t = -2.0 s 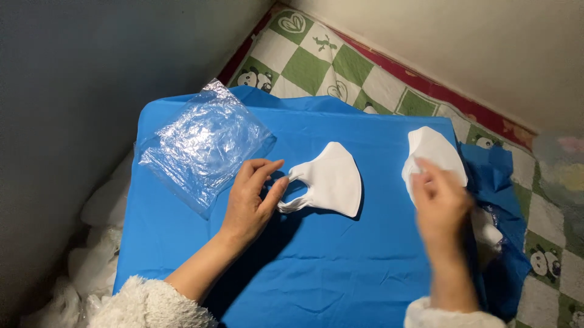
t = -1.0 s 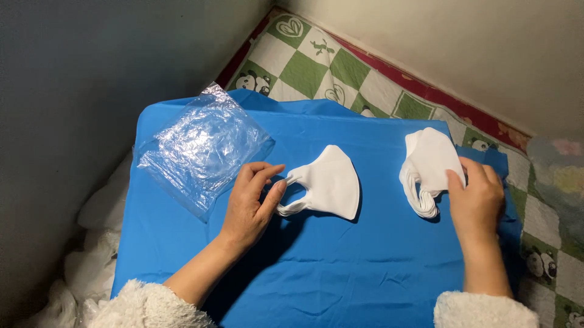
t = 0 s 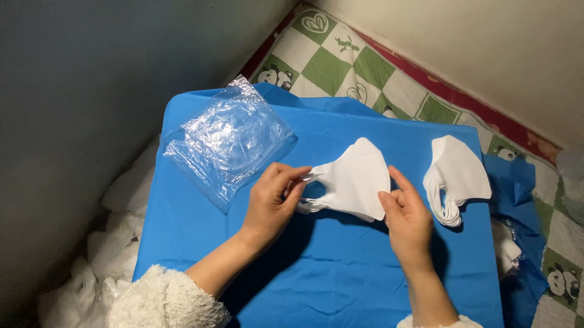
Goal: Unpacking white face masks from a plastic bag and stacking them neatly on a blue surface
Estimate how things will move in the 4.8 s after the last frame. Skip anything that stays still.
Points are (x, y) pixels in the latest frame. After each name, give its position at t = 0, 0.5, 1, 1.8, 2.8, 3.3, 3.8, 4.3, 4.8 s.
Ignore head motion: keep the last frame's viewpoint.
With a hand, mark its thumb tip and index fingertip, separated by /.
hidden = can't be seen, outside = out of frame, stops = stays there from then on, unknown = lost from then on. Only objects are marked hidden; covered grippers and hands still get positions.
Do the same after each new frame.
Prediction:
white face mask: (459, 169) (459, 169) (459, 169) (454, 165) (363, 192) (354, 181) stops
left hand: (305, 183)/(310, 169) (303, 187)/(312, 172) (309, 187)/(306, 168) (305, 184)/(301, 167) (324, 209)/(324, 169) (305, 184)/(310, 170) (302, 186)/(313, 174) (310, 186)/(306, 164) (305, 184)/(302, 165)
right hand: (381, 194)/(391, 167) (371, 196)/(368, 178) (392, 195)/(395, 175) (454, 187)/(482, 161) (395, 206)/(398, 191) (382, 185)/(384, 167) (379, 189)/(362, 172) (419, 181)/(423, 166) (454, 182)/(483, 161)

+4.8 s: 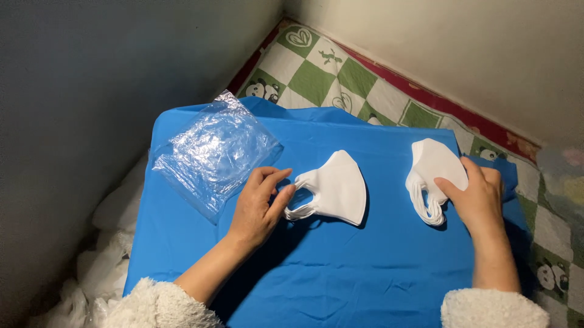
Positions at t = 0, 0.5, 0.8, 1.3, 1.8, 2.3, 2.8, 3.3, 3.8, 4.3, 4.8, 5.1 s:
white face mask: (436, 167) (439, 167) (440, 169) (343, 186) (337, 186) (336, 187) (338, 187) (338, 187) (338, 187) (338, 187) hidden hidden
white face mask: hidden hidden hidden (438, 170) (438, 170) (438, 170) (438, 170) (438, 170) (437, 166) (433, 168) (347, 188) (343, 186)
left hand: (292, 190)/(289, 172) (289, 187)/(289, 173) (289, 189)/(290, 172) (296, 195)/(295, 169) (291, 190)/(295, 176) (293, 195)/(296, 176) (299, 193)/(296, 176) (294, 190)/(291, 174) (294, 191)/(291, 174) (296, 197)/(295, 174) (302, 200)/(294, 163) (294, 188)/(297, 169)
right hand: (438, 183)/(465, 161) (453, 180)/(469, 165) (470, 177)/(477, 166) (372, 202)/(377, 179) (363, 195)/(365, 173) (360, 196)/(353, 180) (373, 193)/(370, 180) (438, 186)/(470, 158) (438, 186)/(464, 161) (464, 180)/(472, 161) (373, 206)/(381, 180) (373, 194)/(381, 170)

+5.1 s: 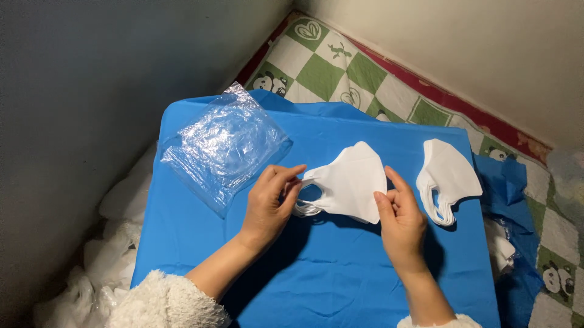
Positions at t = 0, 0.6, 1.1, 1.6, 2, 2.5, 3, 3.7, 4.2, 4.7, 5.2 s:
white face mask: (451, 170) (451, 170) (451, 170) (451, 170) (451, 170) (450, 167) (433, 169) (358, 181) (350, 184) stops
left hand: (301, 184)/(305, 165) (301, 187)/(309, 173) (301, 188)/(306, 173) (304, 188)/(300, 169) (302, 187)/(300, 170) (302, 186)/(299, 167) (309, 193)/(305, 168) (304, 186)/(304, 165) (307, 193)/(309, 173) stops
right hand: (381, 192)/(390, 168) (368, 194)/(362, 179) (369, 195)/(367, 177) (451, 182)/(464, 161) (446, 183)/(470, 164) (461, 181)/(476, 167) (465, 184)/(474, 171) (387, 196)/(397, 170) (371, 197)/(368, 178) (370, 196)/(364, 179) (446, 183)/(466, 160)

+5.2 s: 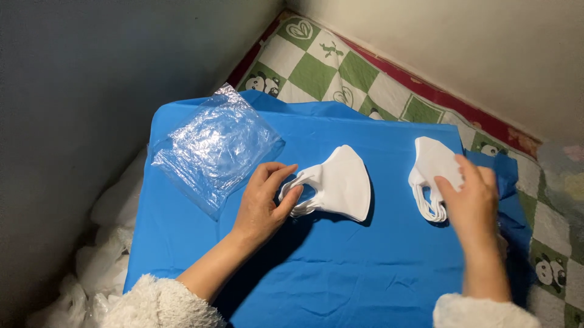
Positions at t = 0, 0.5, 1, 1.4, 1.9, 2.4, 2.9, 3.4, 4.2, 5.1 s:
white face mask: (437, 163) (437, 163) (442, 165) (431, 171) (356, 178) (343, 181) stops
white face mask: hidden hidden hidden hidden (441, 166) (441, 166) (441, 166) (441, 166) (438, 164) (374, 193)
left hand: (300, 190)/(296, 168) (299, 189)/(294, 169) (298, 190)/(295, 170) (301, 192)/(300, 170) (293, 187)/(293, 159) (296, 189)/(299, 169) (291, 188)/(300, 175) (301, 193)/(297, 169) (300, 192)/(294, 169) (316, 218)/(308, 162)
right hand: (439, 180)/(458, 156) (440, 182)/(460, 162) (452, 174)/(470, 167) (471, 182)/(473, 173) (383, 199)/(388, 172) (367, 196)/(372, 172) (362, 197)/(357, 178) (425, 185)/(433, 168) (447, 181)/(467, 154) (409, 209)/(419, 183)

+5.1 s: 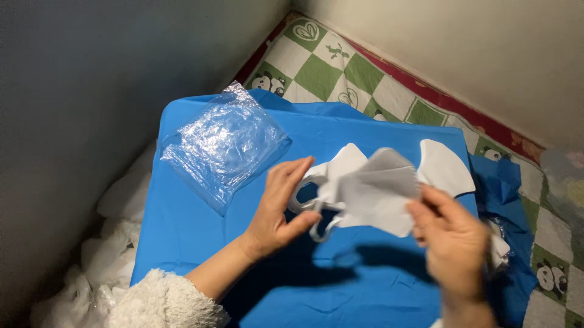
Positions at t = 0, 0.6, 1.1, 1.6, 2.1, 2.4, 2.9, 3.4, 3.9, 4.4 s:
white face mask: (379, 192) (349, 179) (345, 180) (347, 180) (348, 181) (348, 181) (348, 181) (348, 181) (348, 181) hidden
white face mask: (444, 168) (444, 168) (444, 168) (444, 168) (444, 168) (444, 168) (443, 165) (442, 168) (378, 189) (353, 178)
left hand: (319, 217)/(312, 160) (303, 183)/(307, 167) (301, 189)/(309, 171) (303, 188)/(304, 169) (306, 188)/(301, 165) (305, 187)/(300, 165) (306, 187)/(301, 165) (305, 188)/(301, 165) (333, 222)/(322, 167) (300, 179)/(302, 159)
right hand: (413, 209)/(423, 183) (377, 187)/(383, 167) (369, 189)/(363, 172) (371, 188)/(364, 172) (441, 185)/(453, 161) (451, 184)/(472, 154) (449, 182)/(470, 153) (471, 176)/(474, 167) (405, 209)/(414, 180) (377, 190)/(387, 166)

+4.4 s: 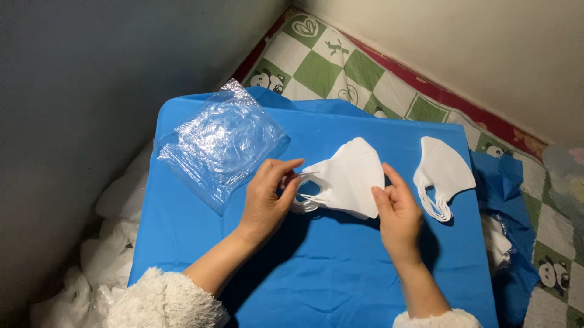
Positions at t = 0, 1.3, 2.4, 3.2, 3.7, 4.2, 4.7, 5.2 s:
white face mask: (445, 167) (445, 167) (441, 163) (417, 177) (361, 180) (351, 178) stops
left hand: (300, 178)/(301, 159) (304, 186)/(307, 168) (305, 188)/(301, 162) (314, 201)/(309, 161) (302, 183)/(303, 157) (309, 187)/(307, 165) (299, 183)/(311, 170) (312, 190)/(307, 163)
right hand: (377, 189)/(386, 166) (374, 190)/(373, 173) (444, 183)/(468, 146) (445, 189)/(454, 170) (384, 187)/(388, 168) (372, 183)/(378, 162) (369, 185)/(368, 166) (377, 184)/(377, 169)

